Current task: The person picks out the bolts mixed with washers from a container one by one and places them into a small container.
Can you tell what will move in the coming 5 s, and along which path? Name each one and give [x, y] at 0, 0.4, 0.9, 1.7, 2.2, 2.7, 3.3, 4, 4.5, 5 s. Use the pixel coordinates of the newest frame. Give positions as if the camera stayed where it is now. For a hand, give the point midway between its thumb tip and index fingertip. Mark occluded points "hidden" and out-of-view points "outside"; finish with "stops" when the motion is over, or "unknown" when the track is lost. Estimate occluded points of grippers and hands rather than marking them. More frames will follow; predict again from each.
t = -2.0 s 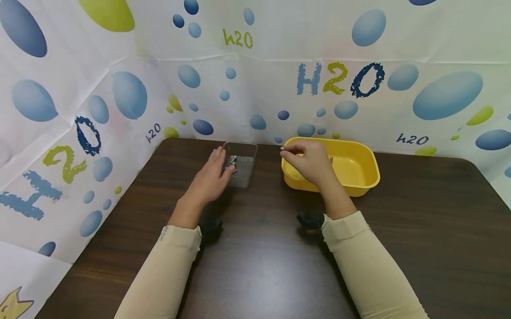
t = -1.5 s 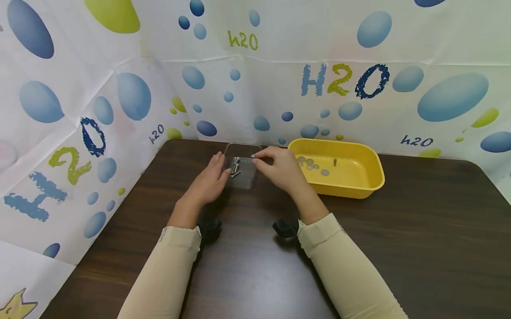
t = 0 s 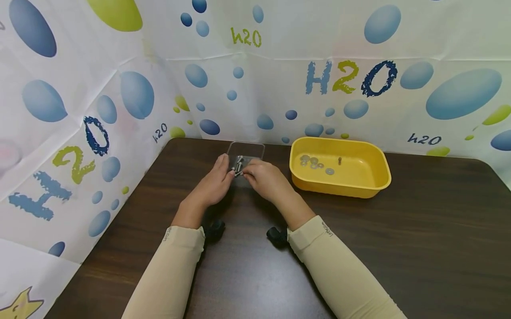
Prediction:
right hand: [237, 175] [237, 175] [238, 176] [251, 163] [283, 150] [321, 147] [332, 150] [328, 158] [327, 165] [332, 166]

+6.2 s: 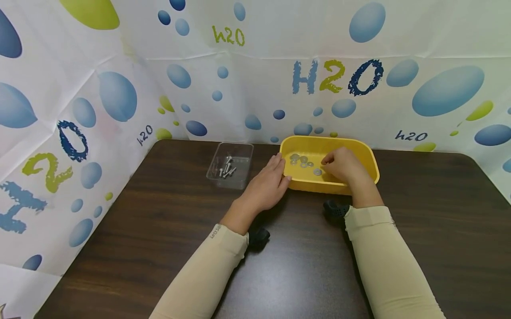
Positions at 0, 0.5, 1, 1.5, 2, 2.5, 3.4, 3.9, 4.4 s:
small metal bolt: [323, 163] [322, 151] [310, 144] [299, 144] [273, 149] [239, 159] [229, 175] stops
left hand: [281, 167] [280, 165] [266, 162] [234, 161] [214, 165] unknown
right hand: [316, 165] [314, 155] [302, 147] [290, 147] [265, 152] [233, 160] [222, 178] stops

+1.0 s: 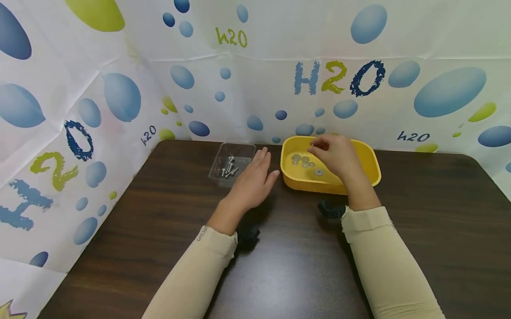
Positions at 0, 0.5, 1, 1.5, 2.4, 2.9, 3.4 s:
small metal bolt: [311, 144] [301, 144] [275, 149] [241, 159] [231, 175] stops
left hand: [268, 162] [236, 161] [216, 165] unknown
right hand: [303, 147] [292, 147] [267, 152] [235, 160] [225, 178] stops

